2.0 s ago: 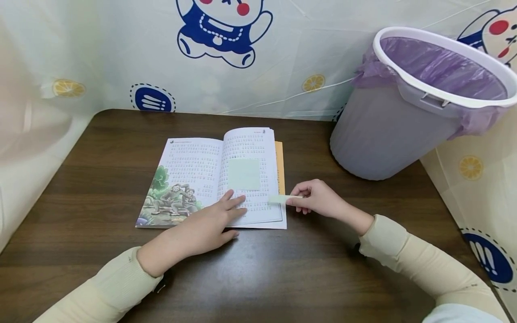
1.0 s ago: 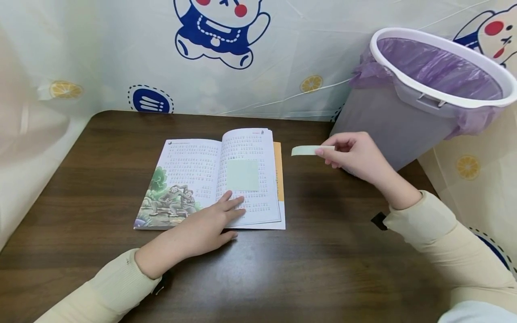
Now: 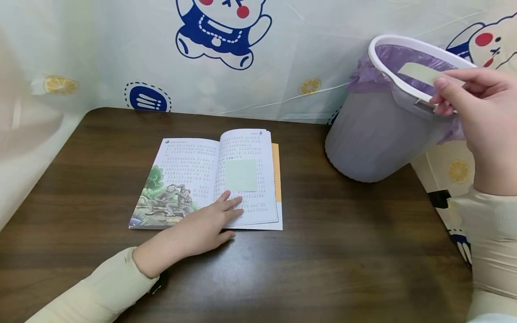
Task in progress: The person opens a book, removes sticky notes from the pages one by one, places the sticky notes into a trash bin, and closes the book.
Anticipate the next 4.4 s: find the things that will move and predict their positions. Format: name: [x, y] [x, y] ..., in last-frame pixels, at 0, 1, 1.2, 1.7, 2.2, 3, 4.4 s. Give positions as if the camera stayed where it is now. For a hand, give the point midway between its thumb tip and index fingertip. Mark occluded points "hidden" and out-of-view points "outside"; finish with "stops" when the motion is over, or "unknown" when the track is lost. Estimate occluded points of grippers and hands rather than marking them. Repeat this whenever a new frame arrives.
right hand: [429, 77] [450, 72] [450, 75] [451, 70] [405, 96] [317, 147] [249, 195]

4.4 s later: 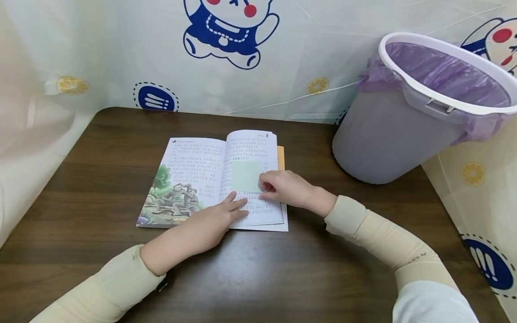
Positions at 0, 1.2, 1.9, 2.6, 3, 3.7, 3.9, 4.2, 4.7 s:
square pale green sticky note: [247, 177] [249, 173] [252, 170] [258, 165] [271, 158] [285, 152] [292, 148] [301, 144] [314, 132]
right hand: [255, 195] [254, 185] [257, 183] [268, 175] [279, 169] [297, 160] [304, 156] [315, 151] [329, 142]

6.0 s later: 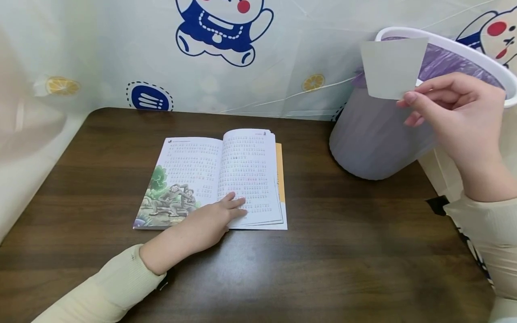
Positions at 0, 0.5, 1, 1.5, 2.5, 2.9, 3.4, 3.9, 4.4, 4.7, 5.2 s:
square pale green sticky note: [393, 68] [433, 46] [468, 36] [475, 42] hidden hidden hidden hidden hidden hidden hidden
left hand: [228, 218] [228, 218] [228, 218] [228, 218] [229, 218] [228, 218] [228, 218] [235, 217] [218, 199] [190, 180] [137, 170]
right hand: [404, 95] [436, 72] [469, 59] [478, 64] [455, 74] [468, 67] [449, 77] [387, 118] [328, 146] [304, 161] [287, 175]

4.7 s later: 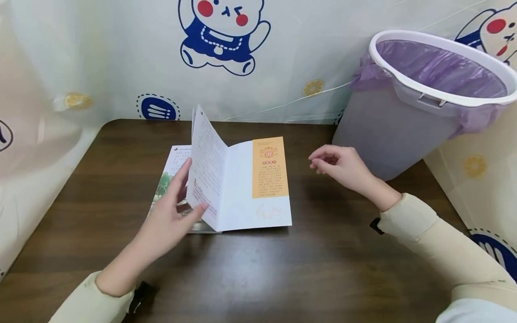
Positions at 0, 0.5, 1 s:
left hand: [193, 183] [145, 175] unknown
right hand: [304, 164] [288, 178] unknown

